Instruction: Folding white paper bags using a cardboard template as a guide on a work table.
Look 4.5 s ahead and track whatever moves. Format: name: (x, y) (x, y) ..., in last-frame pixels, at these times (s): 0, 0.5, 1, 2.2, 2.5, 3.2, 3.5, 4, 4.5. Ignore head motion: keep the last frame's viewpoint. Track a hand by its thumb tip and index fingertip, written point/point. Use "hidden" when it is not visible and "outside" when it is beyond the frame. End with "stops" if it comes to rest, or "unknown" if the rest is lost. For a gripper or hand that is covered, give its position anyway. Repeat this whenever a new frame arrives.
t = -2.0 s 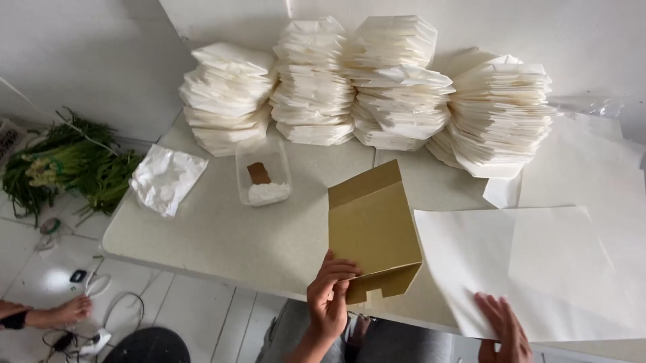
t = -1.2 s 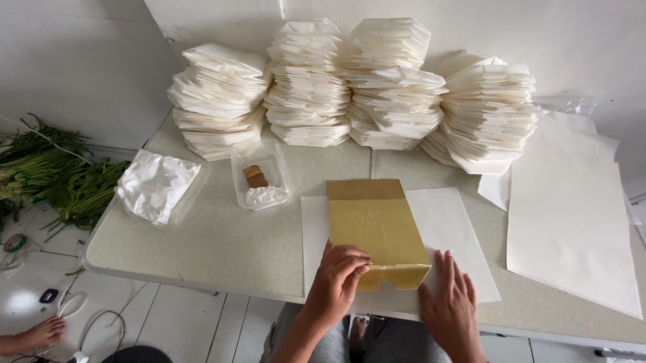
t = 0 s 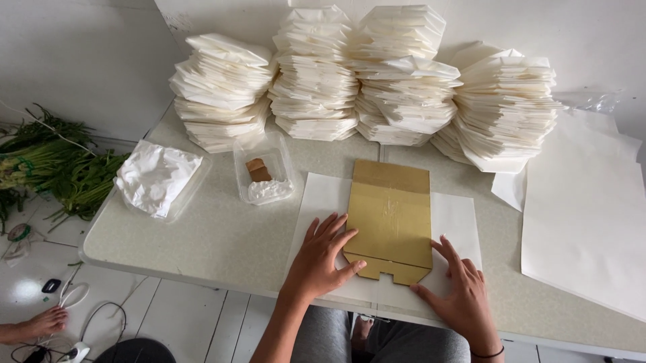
left hand: (363, 263)/(355, 232) (368, 276)/(359, 229) (367, 278)/(358, 230) (357, 272)/(351, 247) (355, 270)/(348, 227) (355, 271)/(348, 233) (355, 270)/(348, 233) (357, 274)/(351, 234) (352, 261)/(341, 218)
right hand: (413, 289)/(442, 236) (414, 285)/(441, 236) (412, 287)/(434, 243) (411, 290)/(430, 240) (421, 279)/(442, 241) (420, 283)/(438, 241) (420, 282)/(435, 244) (420, 281)/(437, 243) (276, 230)/(276, 195)

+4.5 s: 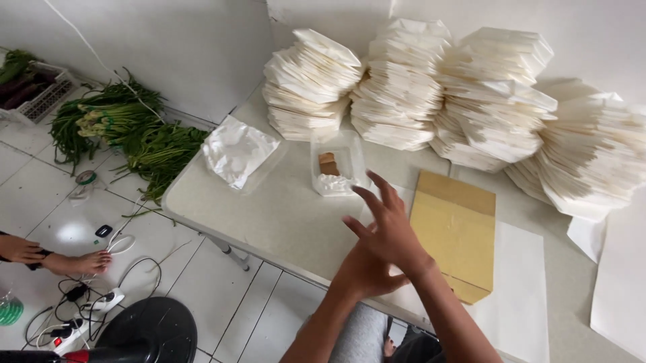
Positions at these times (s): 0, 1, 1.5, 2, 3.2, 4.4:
white paper sheet: (510, 287) (510, 287) (510, 287) (510, 287) (539, 328) (495, 276)
left hand: (413, 270)/(407, 226) (400, 264)/(409, 235) (409, 262)/(408, 238) (377, 246)/(354, 222) (388, 250)/(372, 226) (433, 245)/(440, 218)
right hand: (345, 222)/(352, 189) (316, 168)/(318, 174) (469, 178)/(399, 194) (567, 357)/(588, 317) (576, 340)/(614, 310) (575, 340)/(614, 314)

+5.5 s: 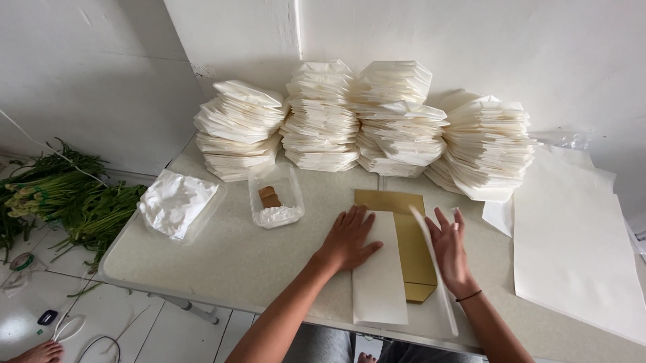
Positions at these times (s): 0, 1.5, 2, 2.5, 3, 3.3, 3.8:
left hand: (382, 241)/(374, 215) (372, 319)/(387, 301) (372, 253)/(371, 219) (382, 263)/(381, 228) (375, 245)/(375, 222) (385, 228)/(386, 204) (385, 235)/(388, 209)
right hand: (458, 224)/(456, 209) (423, 226)/(442, 208) (413, 224)/(437, 209) (402, 219)/(423, 205) (408, 320)/(439, 252) (402, 311)/(452, 256) (421, 283)/(449, 241)

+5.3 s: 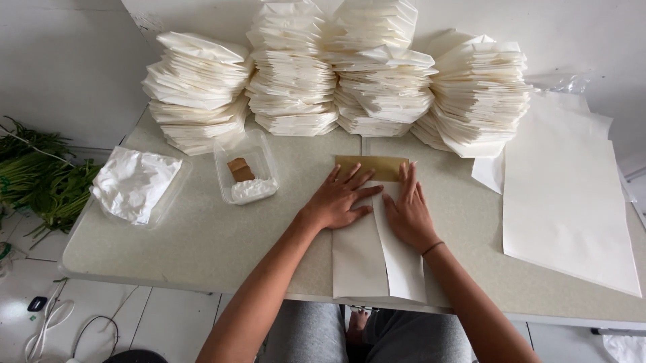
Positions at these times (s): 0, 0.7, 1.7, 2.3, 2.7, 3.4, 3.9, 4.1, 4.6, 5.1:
left hand: (373, 209)/(383, 190) (371, 209)/(381, 188) (369, 210)/(380, 188) (368, 198)/(378, 179) (369, 197)/(379, 179) (364, 191)/(379, 181) (371, 197)/(379, 171) (372, 198)/(381, 171) (376, 203)/(378, 170) (379, 201)/(372, 174)
right hand: (382, 196)/(411, 164) (369, 313)/(378, 291) (336, 315)/(341, 276) (348, 287)/(344, 253) (340, 312)/(340, 273) (363, 355)/(351, 289) (379, 209)/(389, 172) (382, 207)/(391, 170) (384, 200)/(394, 163) (380, 200)/(385, 166)

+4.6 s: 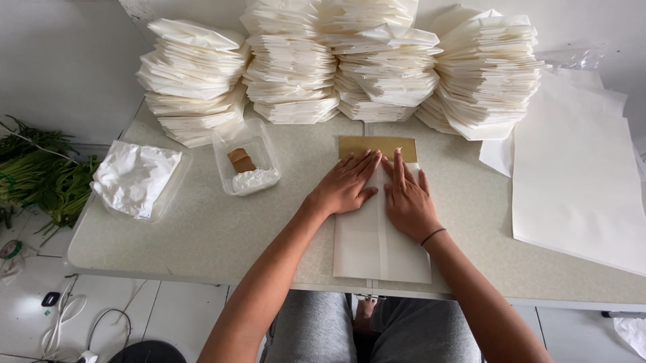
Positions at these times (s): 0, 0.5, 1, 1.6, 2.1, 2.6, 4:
left hand: (379, 190)/(380, 156) (382, 188)/(374, 160) (381, 204)/(377, 174) (390, 296)/(378, 254) (352, 228)/(347, 195) (357, 218)/(364, 194) (365, 199)/(367, 169)
right hand: (386, 186)/(397, 148) (383, 186)/(387, 151) (382, 186)/(388, 150) (383, 185)/(384, 156) (383, 186)/(386, 153) (381, 186)/(388, 152) (414, 289)/(467, 249)

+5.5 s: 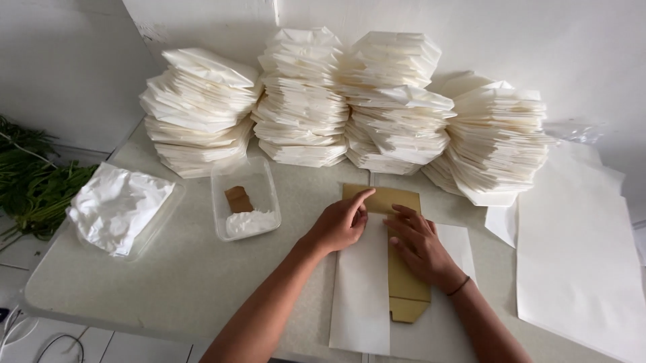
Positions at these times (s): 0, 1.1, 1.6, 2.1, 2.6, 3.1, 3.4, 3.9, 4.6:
right hand: (393, 239)/(384, 224) (405, 235)/(384, 240) (402, 241)/(380, 249) (400, 248)/(380, 256) (402, 242)/(379, 253) (404, 244)/(382, 255) (406, 240)/(384, 235) (404, 253)/(385, 256) (401, 264)/(377, 261)

